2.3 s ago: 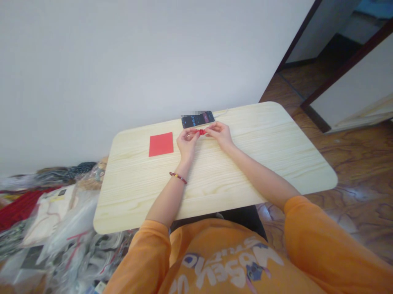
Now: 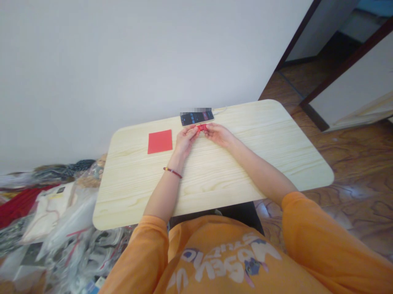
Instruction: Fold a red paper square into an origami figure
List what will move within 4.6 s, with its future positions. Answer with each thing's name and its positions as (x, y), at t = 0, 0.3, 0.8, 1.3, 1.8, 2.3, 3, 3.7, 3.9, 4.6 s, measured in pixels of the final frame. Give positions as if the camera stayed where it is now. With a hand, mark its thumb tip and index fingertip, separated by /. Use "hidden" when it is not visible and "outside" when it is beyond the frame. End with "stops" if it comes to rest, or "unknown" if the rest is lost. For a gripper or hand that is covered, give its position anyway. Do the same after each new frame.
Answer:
right hand: (204, 126)/(206, 126) (204, 127)/(205, 126) (204, 127)/(205, 126) (206, 128)/(207, 126) (208, 125)/(212, 124) (209, 120)/(214, 121) (205, 127)/(203, 124) (202, 130)/(200, 128) (203, 128)/(202, 127) (204, 127)/(204, 126)

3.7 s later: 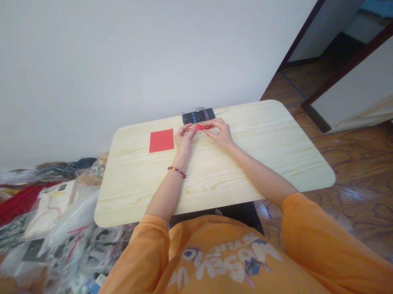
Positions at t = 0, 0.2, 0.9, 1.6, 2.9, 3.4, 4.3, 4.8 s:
folded red origami paper: (202, 127) (202, 127) (203, 129) (204, 130) (204, 132) (204, 134) stops
left hand: (196, 127)/(191, 125) (198, 127)/(193, 121) (204, 131)/(201, 122) (205, 133)/(202, 131) (205, 132)/(204, 130) (205, 132)/(203, 132) stops

